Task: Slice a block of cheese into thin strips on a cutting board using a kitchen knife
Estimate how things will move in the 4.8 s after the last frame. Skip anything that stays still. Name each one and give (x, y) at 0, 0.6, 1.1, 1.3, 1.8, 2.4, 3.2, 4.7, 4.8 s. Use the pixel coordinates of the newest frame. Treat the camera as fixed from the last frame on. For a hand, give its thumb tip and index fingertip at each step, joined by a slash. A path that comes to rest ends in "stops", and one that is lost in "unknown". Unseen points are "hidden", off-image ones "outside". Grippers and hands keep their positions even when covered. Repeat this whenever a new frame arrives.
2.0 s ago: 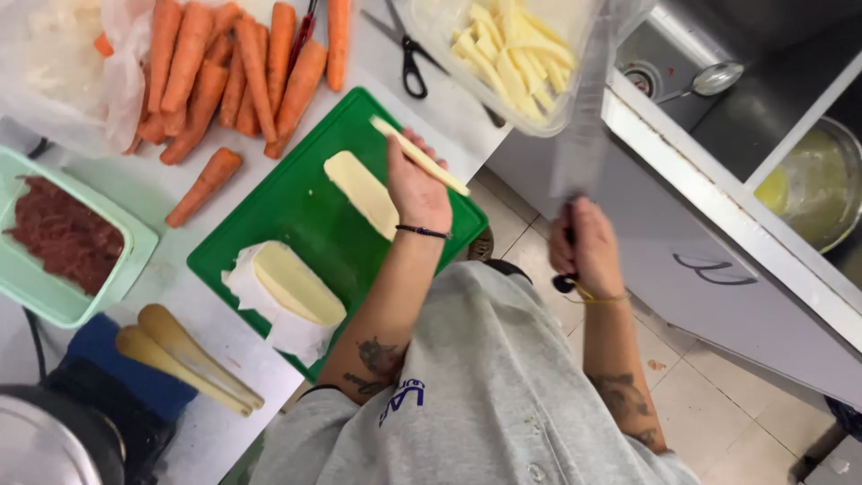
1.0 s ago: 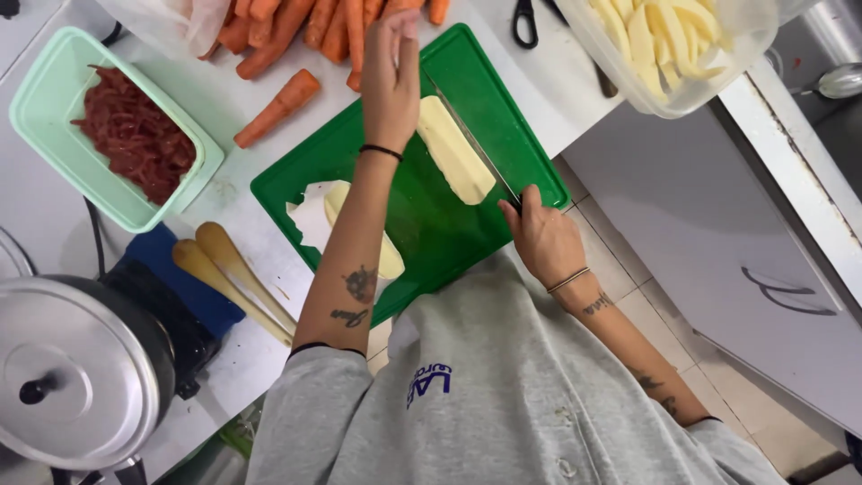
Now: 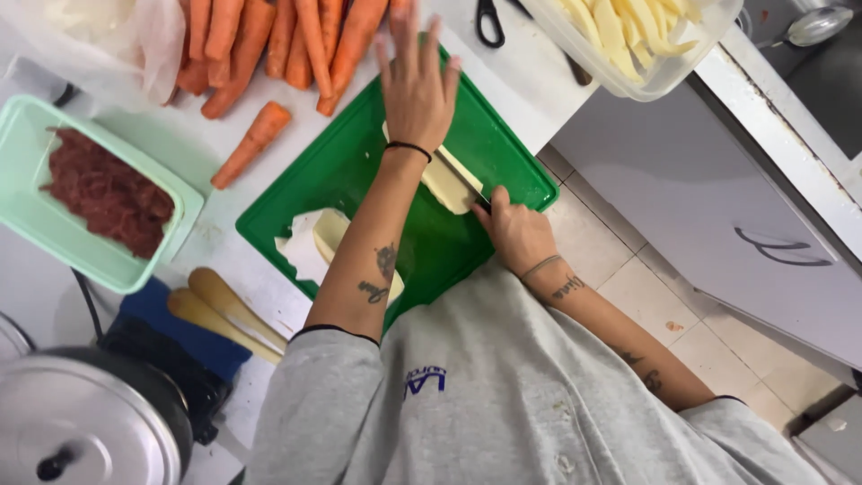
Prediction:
large kitchen knife with black handle: (458, 172) (503, 164) (515, 184) (560, 157) (857, 186) (583, 171) (455, 189) (507, 178) (501, 177)
thin cheese strip: hidden (465, 135) (488, 170) (506, 139) outside hidden hidden hidden hidden
left hand: (457, 56)/(438, 20) (443, 177)/(414, 144) (460, 111)/(471, 99) (465, 118)/(480, 109) outside (377, 104)/(372, 87) (422, 60)/(420, 42) (438, 122)/(459, 104) (439, 105)/(469, 82)
right hand: (473, 210)/(502, 206) (527, 175)/(529, 208) (547, 211)/(545, 239) (587, 194)/(571, 225) (824, 233)/(770, 250) (596, 218)/(616, 235) (474, 225)/(502, 225) (544, 192)/(539, 225) (540, 196)/(536, 229)

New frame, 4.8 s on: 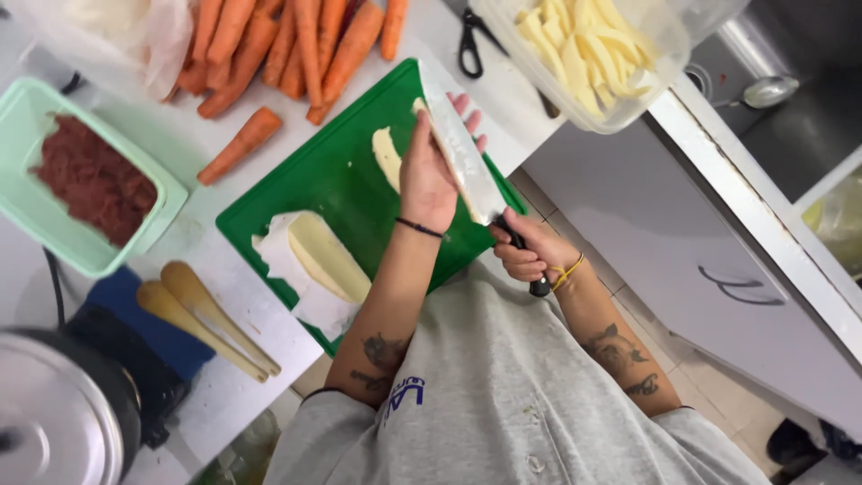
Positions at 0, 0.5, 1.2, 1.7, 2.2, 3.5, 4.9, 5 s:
large kitchen knife with black handle: (477, 186) (642, 151) (707, 192) (450, 189) (436, 196) (425, 176) (721, 204) (710, 211)
thin cheese strip: (447, 162) (537, 131) hidden hidden hidden hidden hidden hidden
thin cheese strip: hidden hidden hidden hidden hidden (388, 160) (649, 8) hidden
long cheese slice: (388, 159) (388, 159) (388, 159) (388, 159) (388, 159) (388, 159) (744, 158) (741, 157)
left hand: (421, 110)/(450, 94) (485, 96)/(500, 75) (534, 81)/(539, 46) (327, 130)/(333, 117) (356, 139)/(360, 125) (373, 149)/(385, 148) (623, 30)/outside (660, 29)/outside
right hand: (512, 205)/(507, 237) (661, 189)/(625, 210) (705, 234)/(675, 258) (463, 234)/(486, 233) (442, 234)/(469, 234) (436, 222)/(459, 224) (737, 254)/(696, 279) (729, 251)/(694, 278)

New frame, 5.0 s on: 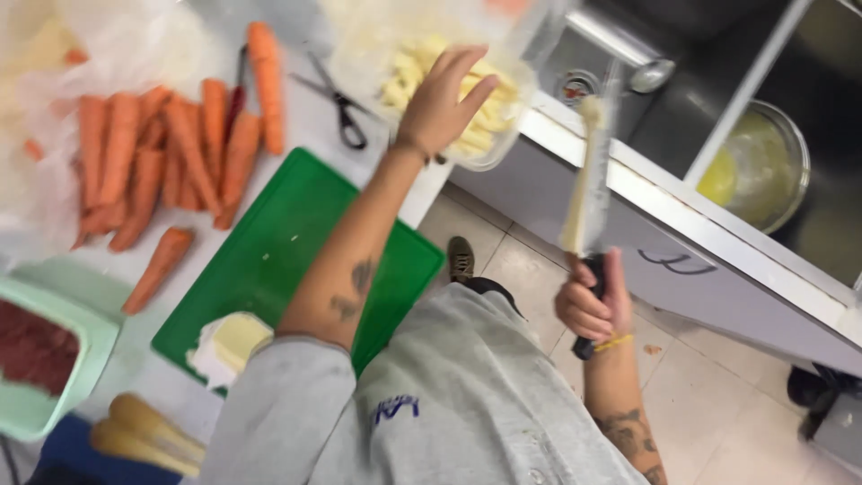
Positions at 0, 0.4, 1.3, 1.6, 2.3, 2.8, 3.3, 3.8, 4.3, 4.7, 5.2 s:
large kitchen knife with black handle: (597, 216) (502, 197) (662, 167) (557, 193) (362, 213) stops
block of pale cheese: (240, 339) (240, 339) (240, 339) (240, 339) (240, 339) (231, 380) (236, 385) (254, 362) (245, 363) (244, 372) (257, 359)
white cheese wrapper: (211, 356) (211, 356) (211, 356) (211, 356) (211, 387) (201, 387) (210, 388) (227, 368) (239, 380) (239, 390) (239, 371)
long cheese slice: (583, 175) (473, 176) (408, 42) hidden hidden hidden hidden hidden hidden hidden hidden
left hand: (494, 77)/(487, 49) (465, 133)/(492, 119) (432, 67)/(429, 53) (482, 188)/(487, 168) (243, 399)/(221, 393) (260, 399)/(271, 409) (260, 386)/(219, 404) (215, 408)/(250, 398) (239, 429)/(270, 438) (250, 439)/(260, 434) (233, 425)/(255, 425)
right hand: (614, 252)/(590, 285) (535, 229)/(520, 263) (658, 216)/(624, 238) (555, 242)/(562, 250) (386, 268)/(369, 244) (233, 373)/(209, 398) (230, 382)/(213, 389) (234, 343)/(228, 338) (215, 322)/(217, 307) (204, 335)/(205, 323) (223, 283)/(237, 284)

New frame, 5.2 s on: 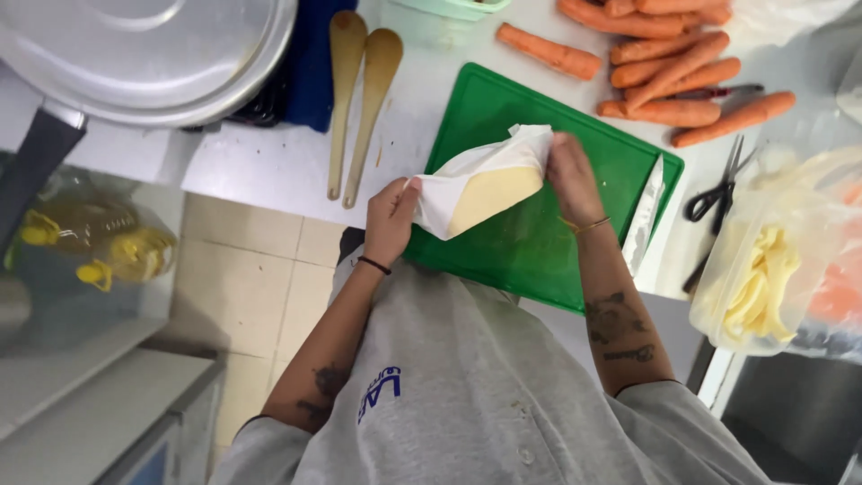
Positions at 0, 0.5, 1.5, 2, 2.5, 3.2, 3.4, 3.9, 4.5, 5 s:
block of pale cheese: (488, 189) (521, 195) (527, 206) (550, 211) (565, 166) (539, 170) (542, 155) (544, 167) (567, 177) (565, 257)
white cheese wrapper: (465, 171) (544, 157) (583, 156) (580, 152) (576, 122) (553, 118) (549, 106) (594, 83) (687, 128) outside
left hand: (415, 185)/(417, 205) (457, 146)/(444, 148) (540, 193)/(548, 176) (555, 224)/(559, 176) (556, 105)/(573, 101) (552, 96)/(540, 126) (545, 70)/(545, 105) (514, 42)/(551, 29) (535, 208)/(560, 139) (542, 261)/(569, 203)
right hand: (558, 136)/(548, 143) (599, 104)/(608, 151) (607, 147)/(602, 177) (617, 166)/(603, 192) (634, 108)/(635, 162) (591, 40)/(622, 95) (572, 74)/(608, 118) (697, 43)/(666, 84) (823, 181)/(800, 182) outside

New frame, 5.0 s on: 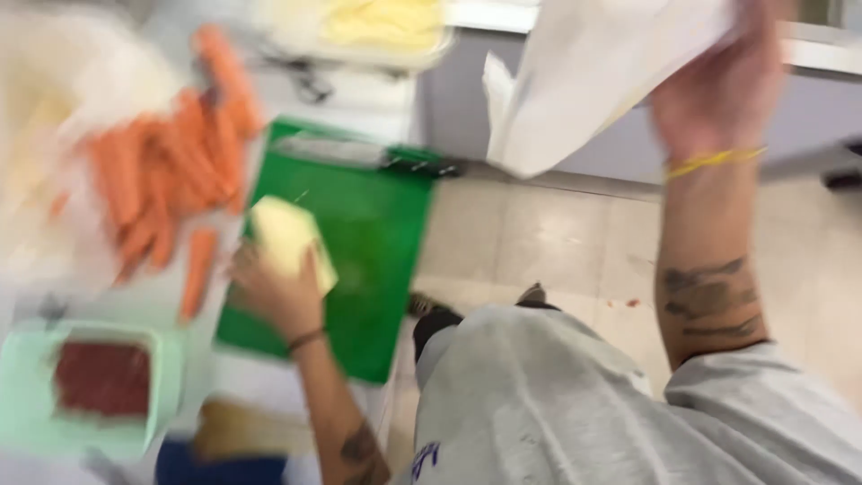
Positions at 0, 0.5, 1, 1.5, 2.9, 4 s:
block of pale cheese: (291, 242) hidden hidden hidden (228, 266) (245, 250)
white cheese wrapper: (593, 74) (742, 245) outside (846, 23) hidden hidden
left hand: (313, 247)/(245, 242) (464, 216)/(443, 205) (490, 226)/(485, 233) (556, 174)/(543, 175) (453, 381)/(439, 377) (208, 283)/(218, 282)
right hand: outside (740, 224)/(747, 229) outside (852, 63)/outside (356, 198)/(354, 203) (249, 214)/(251, 198)

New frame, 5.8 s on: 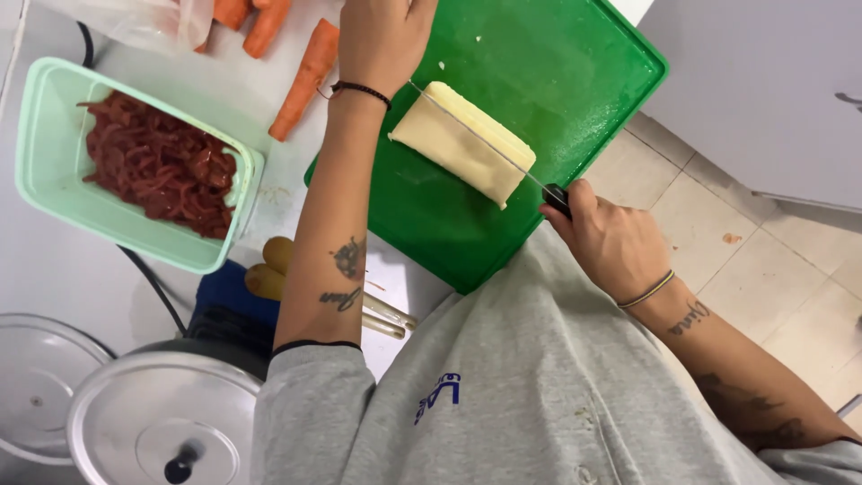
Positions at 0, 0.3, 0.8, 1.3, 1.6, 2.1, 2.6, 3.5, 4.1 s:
large kitchen knife with black handle: (498, 154) (497, 156) (494, 156) (491, 160) (497, 163) (498, 164) (498, 165) (514, 176) (518, 177)
left hand: outside/(394, 10) outside/(400, 18) outside/(424, 29) (416, 9)/(426, 31) (401, 18)/(390, 37) (404, 16)/(394, 35) outside/(418, 16) outside/(417, 18) outside/(419, 14)
right hand: (545, 216)/(585, 206) (539, 211)/(581, 209) (531, 204)/(573, 200) (526, 201)/(570, 202) (526, 198)/(571, 187) (527, 198)/(568, 187) (524, 197)/(560, 194) (520, 195)/(555, 193) (520, 197)/(552, 191)

